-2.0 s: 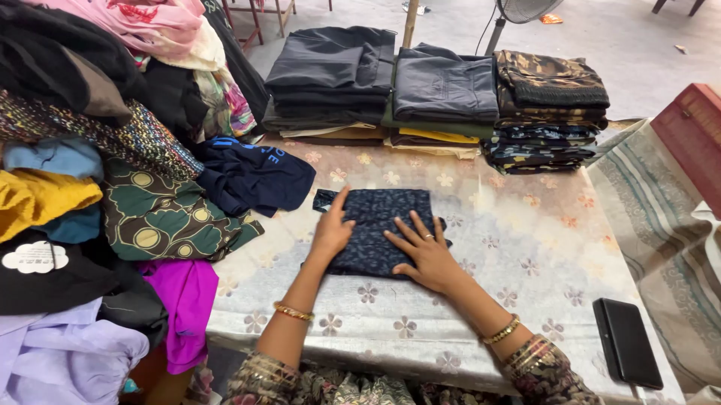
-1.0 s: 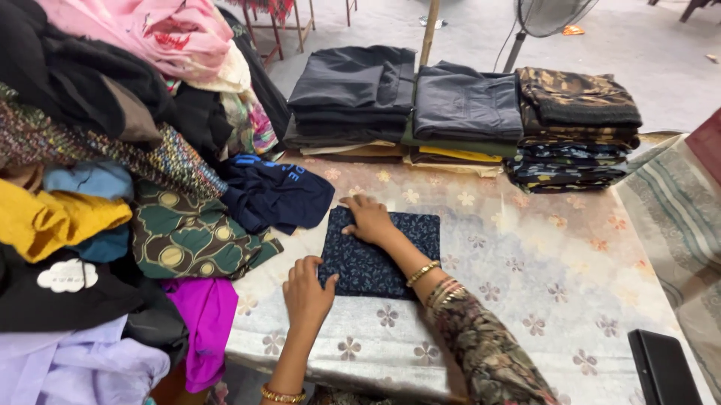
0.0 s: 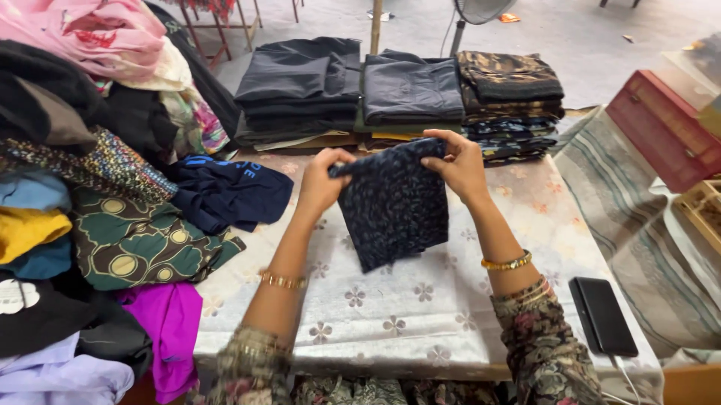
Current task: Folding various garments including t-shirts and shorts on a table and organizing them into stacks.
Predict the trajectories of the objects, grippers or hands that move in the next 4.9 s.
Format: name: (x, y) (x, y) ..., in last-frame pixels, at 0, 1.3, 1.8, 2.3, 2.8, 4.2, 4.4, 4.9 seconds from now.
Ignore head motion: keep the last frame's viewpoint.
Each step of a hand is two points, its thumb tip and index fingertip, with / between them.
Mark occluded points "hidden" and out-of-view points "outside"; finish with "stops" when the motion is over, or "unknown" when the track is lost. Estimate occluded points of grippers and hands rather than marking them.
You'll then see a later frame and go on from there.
dark blue floral garment with gold buttons: (394, 205) (414, 208) (417, 197) (415, 208) (416, 204) (436, 218) (489, 215) (566, 192)
left hand: (348, 178)/(350, 162) (374, 246)/(376, 228) (380, 222)/(381, 216) (418, 227)/(416, 202) (409, 274)/(404, 237) (380, 242)/(376, 212) (422, 242)/(423, 213) (515, 214)/(516, 186)
right hand: (423, 163)/(426, 133) (455, 239)/(450, 229) (444, 226)/(447, 213) (410, 228)/(407, 206) (428, 267)/(425, 237) (439, 236)/(440, 211) (477, 237)/(468, 213) (574, 216)/(567, 195)

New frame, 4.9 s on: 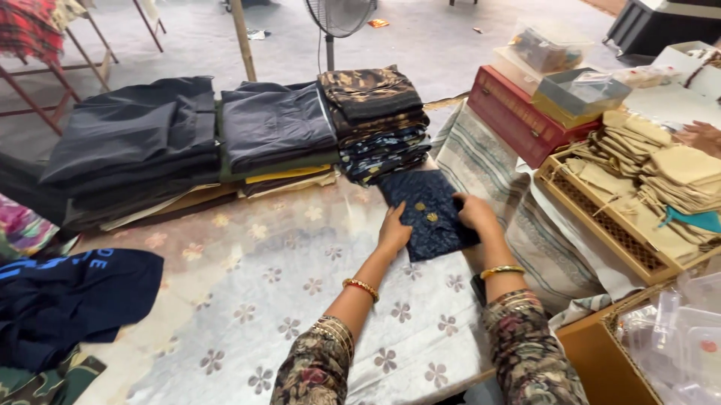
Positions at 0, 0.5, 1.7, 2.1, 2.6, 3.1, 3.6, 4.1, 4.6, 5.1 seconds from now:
dark blue floral garment with gold buttons: (429, 214) (427, 212) (420, 230) stops
navy t-shirt with blue print: (70, 300) (70, 300) (35, 308) (187, 250) (268, 224) (183, 264) (232, 237) (373, 203) (370, 216) (263, 255)
left hand: (411, 226)/(405, 198) (386, 240)/(388, 209) (98, 237)/(96, 237) (172, 100)/(167, 91) (181, 187)/(152, 148) (151, 165)/(128, 157) (147, 188)/(117, 188) (254, 270)/(252, 260) (308, 328)/(320, 290) (114, 363)/(116, 342)
right hand: (464, 212)/(453, 194) (456, 214)/(450, 197) (342, 253)/(330, 242) (298, 265)/(302, 224) (413, 147)/(405, 137) (278, 270)/(285, 237) (375, 173)/(369, 169) outside outside (187, 274)/(161, 248)

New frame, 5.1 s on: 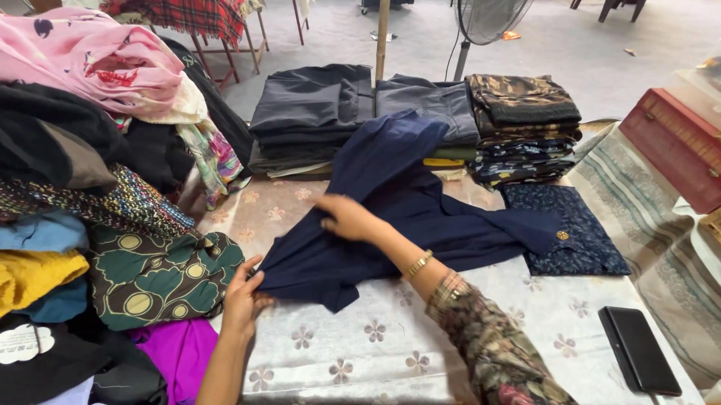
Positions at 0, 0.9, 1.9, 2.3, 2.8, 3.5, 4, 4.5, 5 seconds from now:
navy t-shirt with blue print: (389, 219) (366, 250) (371, 222) (366, 224) (359, 235) (367, 265) (374, 235) (376, 239) (386, 242)
left hand: (262, 272)/(264, 256) (319, 232)/(306, 216) (291, 217)/(287, 201) (308, 303)/(303, 261) (255, 320)/(224, 291) (200, 356)/(183, 322) (240, 233)/(232, 217) (250, 296)/(245, 255) (255, 302)/(252, 275)
right hand: (327, 218)/(313, 191) (478, 233)/(477, 232) (484, 205)/(484, 194) (478, 232)/(481, 223) (499, 299)/(493, 282) (529, 316)/(524, 312) (500, 240)/(506, 222) (505, 270)/(498, 261) (551, 263)/(547, 255)

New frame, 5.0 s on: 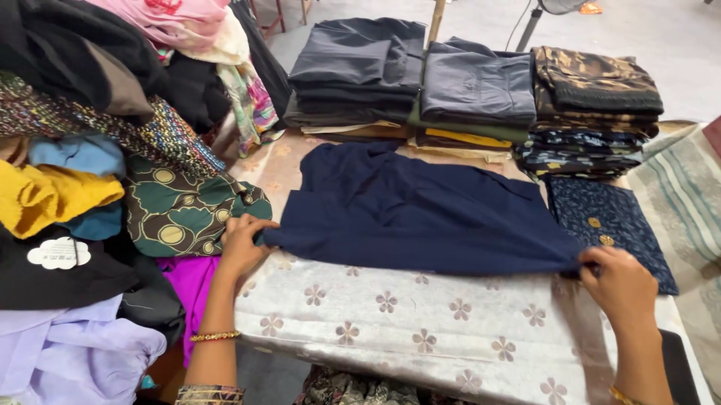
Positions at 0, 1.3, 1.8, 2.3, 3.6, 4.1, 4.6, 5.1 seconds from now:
navy t-shirt with blue print: (411, 216) (409, 214) (406, 204) stops
left hand: (275, 253)/(275, 227) (324, 140)/(314, 134) (287, 160)/(285, 151) (294, 174)/(292, 172) (288, 194)/(277, 193) (273, 221)/(265, 213) (272, 215)/(265, 208) (264, 220)/(255, 220)
right hand: (583, 266)/(581, 258) (519, 175)/(521, 169) (508, 204)/(511, 184) (501, 220)/(500, 202) (493, 222)/(494, 205) (514, 242)/(525, 224) (521, 250)/(537, 225) (544, 268)/(552, 248)

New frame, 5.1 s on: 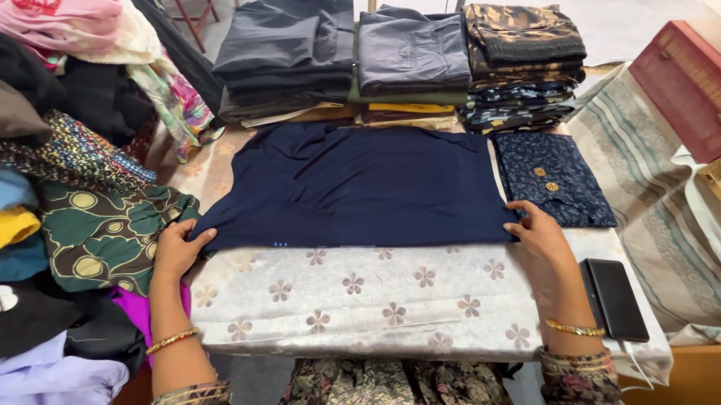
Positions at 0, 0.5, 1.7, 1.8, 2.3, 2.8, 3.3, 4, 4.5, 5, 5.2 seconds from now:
navy t-shirt with blue print: (360, 189) (362, 213) (368, 209) (368, 210) (367, 214) (365, 215) (366, 215) (362, 153) (372, 135) (366, 226) (371, 230)
left hand: (213, 234)/(203, 236) (271, 250)/(267, 224) (249, 200)/(243, 190) (253, 207)/(248, 193) (238, 299)/(252, 263) (203, 281)/(220, 245) (221, 266)/(224, 242) (183, 144)/(199, 139) (164, 164)/(180, 152) (198, 302)/(220, 293) (246, 278)/(260, 266)
right hand: (504, 230)/(509, 209) (439, 260)/(439, 226) (454, 252)/(454, 220) (455, 253)/(454, 220) (469, 271)/(454, 234) (504, 269)/(488, 246) (499, 263)/(492, 240) (516, 119)/(504, 115) (549, 148)/(535, 137) (533, 273)/(520, 263) (497, 292)/(486, 259)

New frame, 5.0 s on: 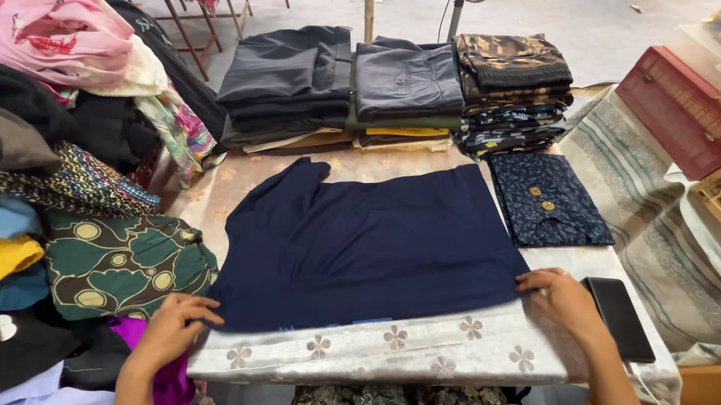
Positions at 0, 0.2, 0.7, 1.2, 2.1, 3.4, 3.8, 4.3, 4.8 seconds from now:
navy t-shirt with blue print: (366, 250) (372, 253) (362, 253) (375, 248) (368, 275) (356, 251) stops
left hand: (198, 329)/(220, 319) (247, 305)/(260, 292) (238, 281)/(233, 253) (283, 174)/(278, 162) (213, 252)/(225, 250) (356, 218)/(356, 192) (366, 230)/(364, 199) (361, 225)/(369, 216) (360, 227)/(362, 204)
right hand: (535, 296)/(522, 286) (499, 316)/(487, 282) (483, 279)/(471, 248) (471, 174)/(456, 153) (515, 240)/(505, 235) (379, 232)/(379, 201) (470, 228)/(463, 204) (489, 219)/(478, 209) (431, 212)/(438, 191)

